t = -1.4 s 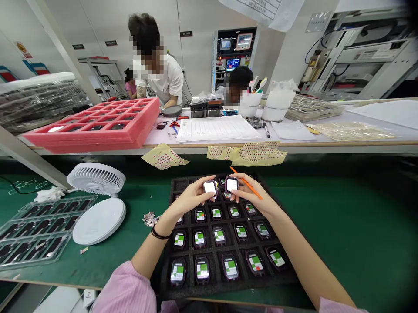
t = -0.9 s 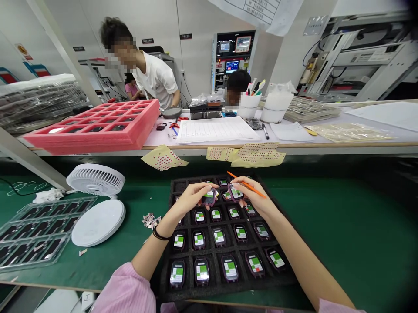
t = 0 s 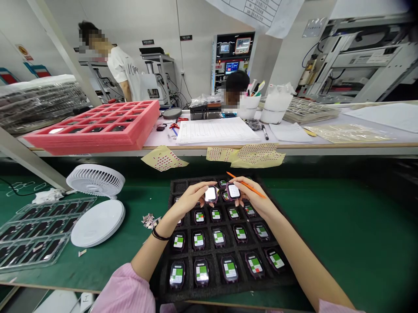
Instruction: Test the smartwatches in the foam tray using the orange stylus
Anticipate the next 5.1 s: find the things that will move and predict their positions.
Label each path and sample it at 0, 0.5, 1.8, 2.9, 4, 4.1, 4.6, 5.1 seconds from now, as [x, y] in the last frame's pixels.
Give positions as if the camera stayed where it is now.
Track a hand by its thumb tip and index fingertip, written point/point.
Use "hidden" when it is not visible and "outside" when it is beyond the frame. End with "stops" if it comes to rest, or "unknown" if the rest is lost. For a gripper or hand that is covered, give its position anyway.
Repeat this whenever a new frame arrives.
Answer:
orange stylus: [246, 184] [246, 185] [247, 184] [247, 183] [247, 184] [247, 184] [242, 189] [238, 191]
purple smartwatch: [210, 194] [210, 192] [209, 195] [210, 187] [209, 187] [208, 186] [209, 188] [208, 183]
purple smartwatch: [233, 190] [233, 188] [239, 192] [232, 184] [234, 186] [235, 186] [229, 190] [225, 194]
left hand: [212, 186]/[218, 183] [214, 191]/[217, 182] [215, 188]/[219, 188] [213, 189]/[214, 175] [210, 182]/[212, 175] [214, 191]/[213, 176] [217, 199]/[215, 178] [212, 185]/[215, 182]
right hand: [234, 183]/[229, 183] [233, 187]/[230, 182] [233, 186]/[234, 185] [235, 190]/[230, 179] [234, 190]/[231, 180] [235, 186]/[230, 180] [226, 193]/[224, 185] [223, 200]/[221, 187]

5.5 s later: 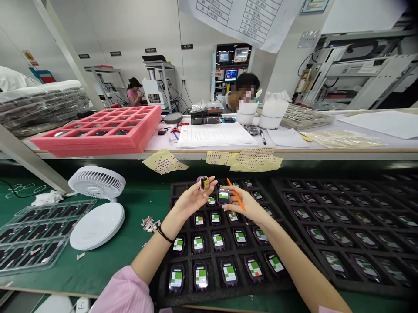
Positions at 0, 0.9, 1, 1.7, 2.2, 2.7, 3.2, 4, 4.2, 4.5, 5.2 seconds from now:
orange stylus: [236, 194] [238, 194] [238, 194] [232, 202] [241, 207] [241, 209] [273, 215] [276, 216] [276, 221] [275, 221] [238, 201]
purple smartwatch: [203, 183] [208, 189] [211, 191] [215, 203] [218, 210] [218, 210] [218, 203] [221, 204] [221, 207] [221, 207] [215, 206]
purple smartwatch: [223, 197] [225, 194] [225, 195] [222, 202] [226, 208] [227, 208] [224, 202] [226, 204] [227, 205] [227, 206] [222, 202]
left hand: [202, 181]/[212, 178] [216, 202]/[215, 179] [219, 204]/[217, 179] [215, 208]/[222, 196] [225, 217]/[230, 199] [224, 216]/[231, 201] [222, 212]/[224, 192] [220, 213]/[226, 193] [219, 215]/[227, 194] [220, 215]/[228, 195] [219, 209]/[224, 193]
right hand: [222, 207]/[220, 191] [224, 205]/[221, 188] [223, 207]/[220, 190] [221, 211]/[217, 188] [227, 212]/[217, 201] [223, 215]/[217, 202] [278, 201]/[250, 213] [276, 201]/[250, 216] [278, 206]/[250, 220] [275, 206]/[248, 221] [219, 208]/[237, 206]

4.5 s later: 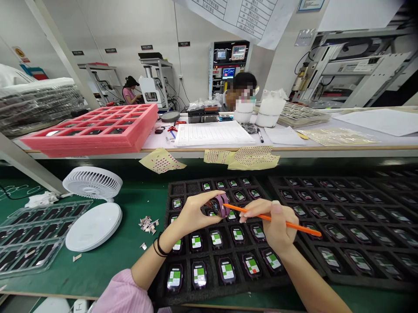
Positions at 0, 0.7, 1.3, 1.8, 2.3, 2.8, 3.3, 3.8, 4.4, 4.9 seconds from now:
orange stylus: [272, 219] [236, 199] [239, 196] [242, 194] [244, 193] [202, 182] [224, 172] [252, 173] [227, 177] hidden
purple smartwatch: [219, 206] [213, 205] [214, 200] [212, 193] [204, 189] [177, 187] stops
purple smartwatch: [225, 204] [219, 201] [221, 200] [225, 196] [227, 196] [195, 188] [191, 187] stops
left hand: [217, 214]/[226, 194] [217, 208]/[221, 192] [226, 212]/[224, 190] [220, 204]/[214, 184] [212, 197]/[206, 181] [179, 193]/[182, 182] [170, 192]/[172, 186] [169, 189]/[173, 181] [200, 183]/[201, 182] [208, 182]/[206, 182]
right hand: [272, 205]/[245, 219] [217, 207]/[235, 205] [223, 201]/[241, 203] [227, 195]/[242, 200] [228, 195]/[244, 201] [192, 185]/[199, 188] [217, 179]/[218, 181] [243, 177]/[245, 173] [224, 183]/[224, 180] unknown

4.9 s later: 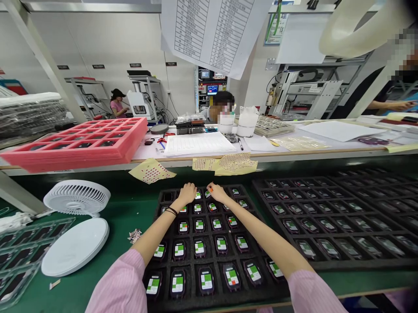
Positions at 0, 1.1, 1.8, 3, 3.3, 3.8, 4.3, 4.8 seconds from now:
orange stylus: hidden hidden [223, 185] [223, 194] stops
purple smartwatch: hidden [218, 191] [216, 188] [213, 198] stops
left hand: [198, 189]/[196, 190] [202, 193]/[202, 189] [203, 202]/[201, 190] [202, 200]/[203, 191] [200, 197]/[204, 193] [204, 200]/[205, 192] [203, 200]/[205, 192] [203, 204]/[205, 191]

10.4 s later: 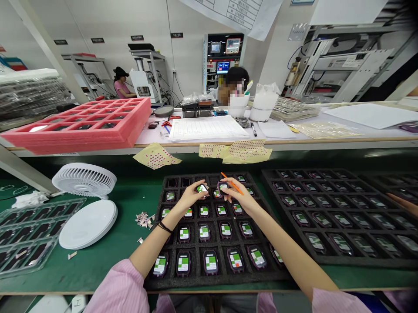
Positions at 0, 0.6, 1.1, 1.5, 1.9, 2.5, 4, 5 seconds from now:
orange stylus: [232, 183] [232, 183] [232, 183] [232, 183] [232, 183] [233, 185] [227, 195] [248, 193]
purple smartwatch: [223, 188] [223, 188] [223, 188] [222, 188] [223, 188] [221, 189] [217, 198] [216, 195]
left hand: [209, 191]/[206, 180] [205, 185]/[207, 183] [204, 184]/[206, 179] [204, 183]/[205, 180] [203, 184]/[204, 178] [209, 191]/[206, 177] [215, 209]/[217, 183] [217, 206]/[212, 179]
right hand: [222, 189]/[222, 183] [222, 188]/[222, 183] [223, 187]/[222, 183] [222, 187]/[221, 184] [223, 187]/[222, 183] [223, 185]/[219, 182] [216, 199]/[210, 191] [247, 182]/[235, 198]

